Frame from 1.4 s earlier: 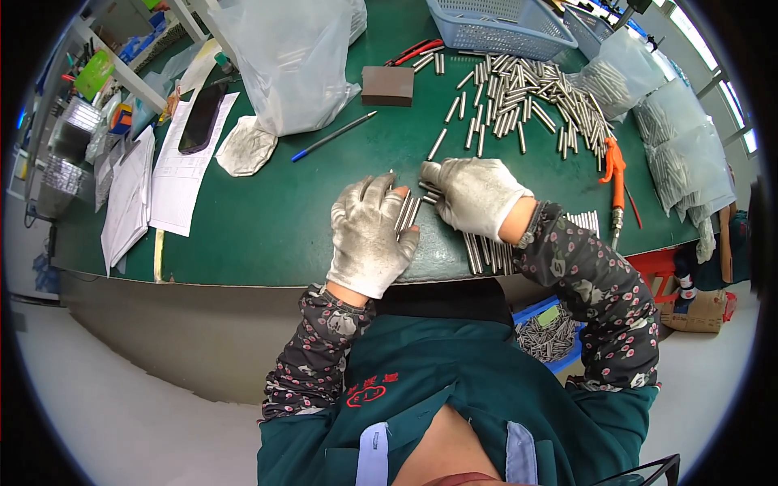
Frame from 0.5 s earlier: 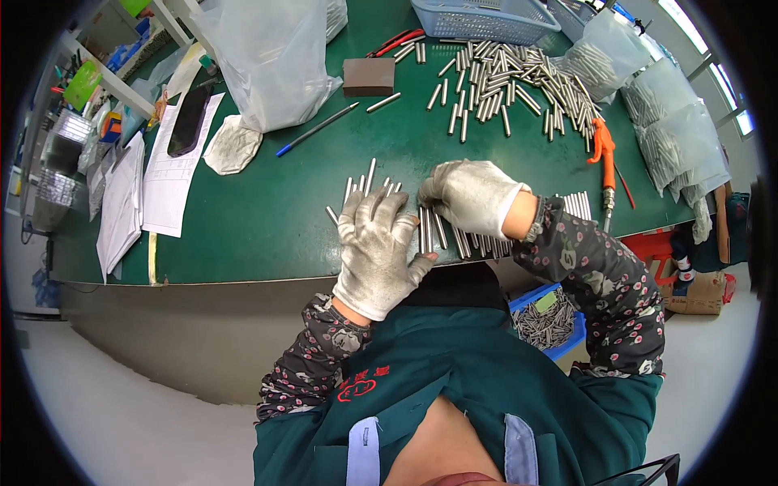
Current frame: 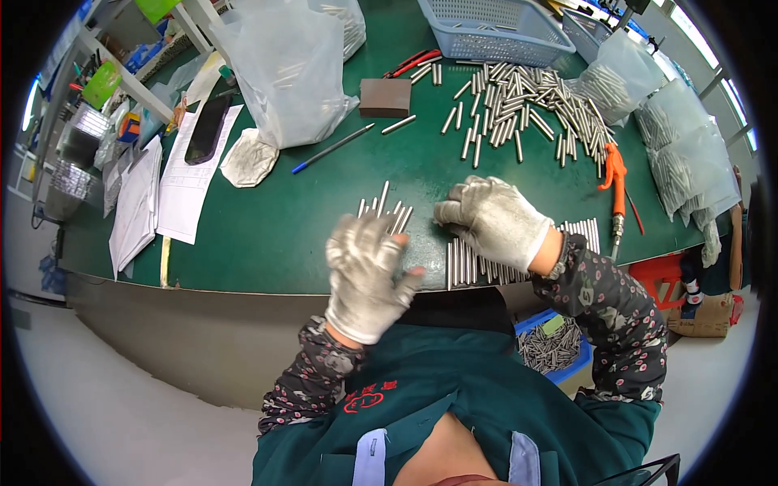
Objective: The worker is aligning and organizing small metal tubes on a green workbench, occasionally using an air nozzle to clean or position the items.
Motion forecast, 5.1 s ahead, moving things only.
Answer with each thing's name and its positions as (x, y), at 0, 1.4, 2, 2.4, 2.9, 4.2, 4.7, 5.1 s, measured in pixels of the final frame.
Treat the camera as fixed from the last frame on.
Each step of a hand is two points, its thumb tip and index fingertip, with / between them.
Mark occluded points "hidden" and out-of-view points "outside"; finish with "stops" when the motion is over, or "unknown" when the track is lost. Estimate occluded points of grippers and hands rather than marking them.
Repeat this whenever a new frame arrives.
bunch of steel tubes: (387, 213) (385, 225) (379, 218) (381, 218) (370, 222) (368, 221) (391, 221) (390, 224)
handful of steel tubes: hidden (421, 201) (404, 236) (411, 233) (406, 236) (405, 208) hidden hidden
left hand: (417, 275)/(404, 242) (384, 262)/(376, 238) (388, 259)/(378, 237) (382, 260)/(377, 241) (369, 259)/(357, 230) (372, 242)/(360, 213) (378, 237)/(366, 198) (387, 255)/(378, 191)
right hand: (452, 232)/(438, 219) (437, 201)/(429, 190) (424, 216)/(409, 209) (428, 218)/(418, 213) (419, 225)/(406, 220) (430, 201)/(419, 189) (415, 196)/(409, 175) (420, 208)/(402, 191)

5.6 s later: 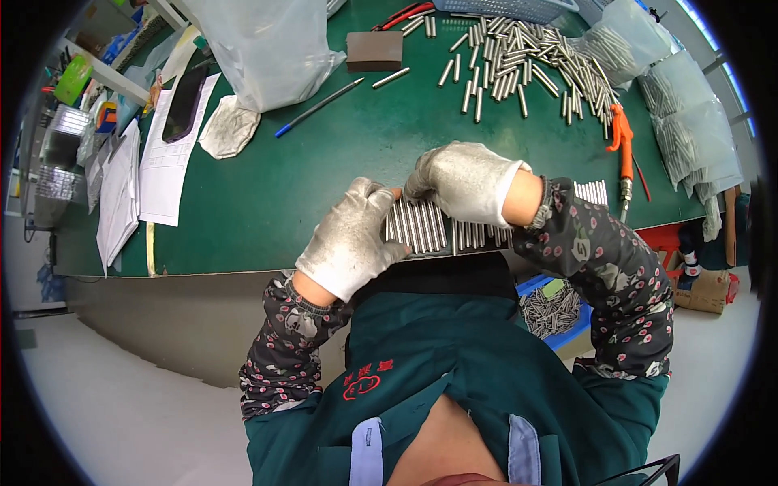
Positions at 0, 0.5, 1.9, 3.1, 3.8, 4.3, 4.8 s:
row of steel tubes: (492, 234) (541, 214) (480, 224) (525, 211) (518, 211) (491, 219) (481, 233)
left hand: (397, 254)/(392, 193) (412, 276)/(419, 198) (424, 263)/(417, 190) (427, 268)/(430, 192) (471, 267)/(502, 183) (568, 229)/(593, 172) (569, 256)/(597, 195)
right hand: (436, 199)/(413, 196) (450, 274)/(445, 204) (457, 188)/(456, 183) (439, 270)/(451, 194) (598, 224)/(600, 206) (623, 195)/(627, 178) (627, 190)/(632, 174)

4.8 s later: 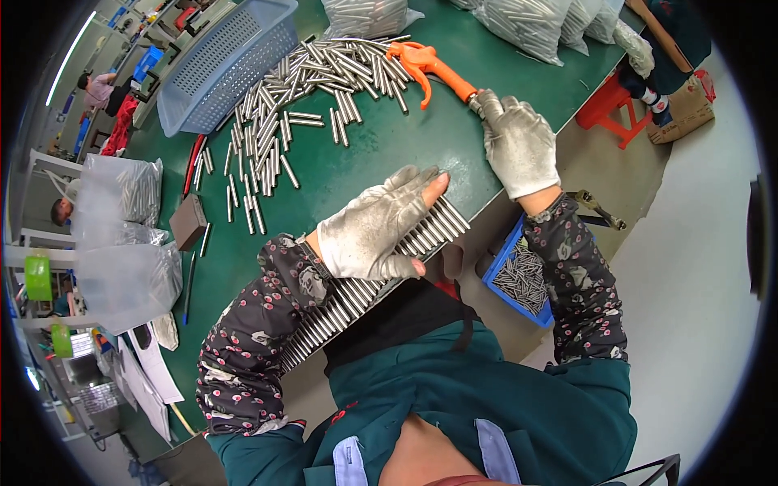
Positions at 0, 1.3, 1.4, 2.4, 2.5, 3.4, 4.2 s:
bunch of steel tubes: hidden hidden hidden (257, 204) (258, 203) (276, 204) (274, 238)
left hand: (423, 284)/(437, 176) (267, 205)/(232, 191) (270, 207)/(233, 191) (255, 223)/(247, 210) (254, 224)/(247, 211) (258, 230)/(252, 226) (220, 238)/(214, 231)
right hand: (491, 122)/(485, 99) (462, 150)/(458, 108) (441, 158)/(433, 119) (268, 183)/(268, 180) (269, 182)/(268, 177) (285, 202)/(293, 193) (282, 236)/(272, 225)

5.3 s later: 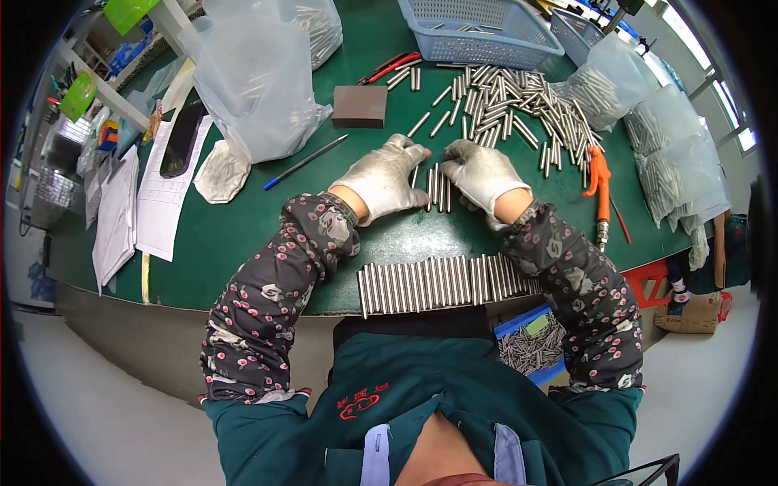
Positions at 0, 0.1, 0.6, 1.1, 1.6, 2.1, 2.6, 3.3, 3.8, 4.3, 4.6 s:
row of steel tubes: (455, 281) (455, 281) (455, 281) (455, 281) (480, 265) (468, 277) stops
bunch of steel tubes: (436, 188) (431, 188) (352, 234) (357, 284) hidden hidden hidden hidden hidden hidden hidden
bunch of steel tubes: hidden hidden hidden hidden hidden hidden (449, 161) (447, 160) (448, 170) (468, 173) (453, 175)
left hand: (422, 203)/(425, 154) (419, 210)/(422, 159) (342, 250)/(350, 202) (363, 314)/(352, 253) (371, 318)/(358, 254) (416, 152)/(415, 119) (435, 189)/(438, 143) (436, 188)/(443, 141) (425, 183)/(443, 141) (427, 170)/(441, 143) (435, 192)/(437, 167)
right hand: (446, 165)/(449, 157) (437, 173)/(439, 166) (362, 214)/(361, 209) (368, 268)/(372, 231) (385, 305)/(383, 257) (512, 159)/(497, 138) (475, 170)/(462, 150) (468, 180)/(461, 166) (461, 179)/(453, 163) (478, 180)/(476, 166) (464, 168)/(477, 160)

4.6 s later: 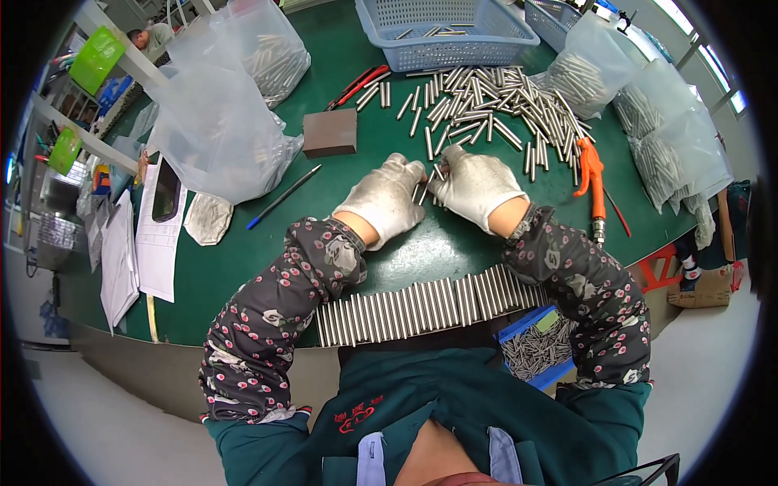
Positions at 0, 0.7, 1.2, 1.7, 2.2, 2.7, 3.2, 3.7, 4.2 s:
row of steel tubes: (435, 305) (435, 305) (435, 305) (435, 305) (380, 314) (410, 302) (475, 290) (437, 304) (437, 304)
bunch of steel tubes: (428, 187) (420, 190) (422, 192) (302, 258) (308, 314) hidden hidden hidden hidden
left hand: (411, 208)/(411, 180) (396, 191)/(407, 163) (413, 215)/(420, 162) (305, 277)/(295, 230) (319, 345)/(300, 273) (350, 350)/(338, 278) (360, 344)/(350, 279) (430, 180)/(417, 139) (417, 197)/(412, 181)
right hand: (438, 179)/(453, 168) (441, 187)/(434, 164) (435, 217)/(434, 171) (319, 280)/(317, 239) (348, 280)/(342, 261) (411, 324)/(412, 266) (375, 334)/(374, 271) (472, 147)/(470, 120) (465, 183)/(464, 168)

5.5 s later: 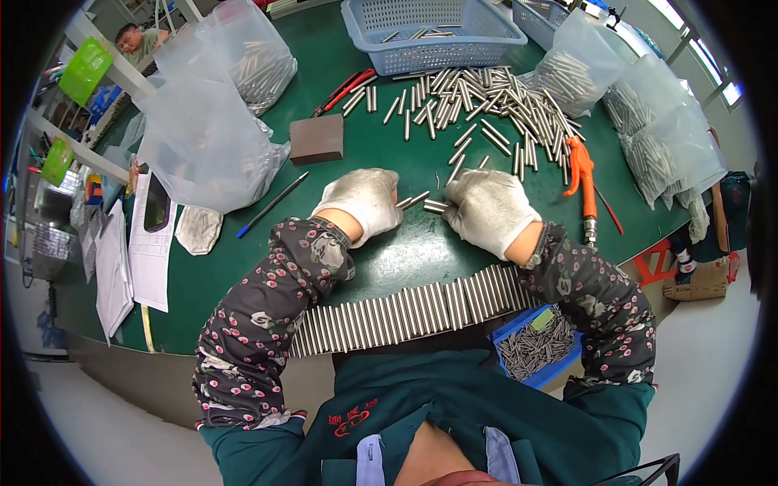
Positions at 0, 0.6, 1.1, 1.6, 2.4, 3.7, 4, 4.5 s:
row of steel tubes: (418, 311) (418, 311) (418, 311) (418, 311) (418, 311) (418, 311) (361, 314) (396, 304)
bunch of steel tubes: (413, 200) (425, 206) (432, 204) (438, 211) (432, 205) (270, 323) hidden hidden
left hand: (395, 214)/(382, 205) (387, 201)/(399, 197) (417, 222)/(430, 162) (437, 247)/(453, 184) (438, 232)/(433, 172) (277, 341)/(256, 300) (315, 363)/(276, 292) (312, 357)/(283, 298)
right hand: (447, 212)/(454, 202) (468, 175)/(459, 168) (464, 191)/(457, 184) (501, 163)/(493, 150) (466, 204)/(455, 190) (279, 312)/(267, 300) (320, 285)/(317, 267) (514, 286)/(516, 266)

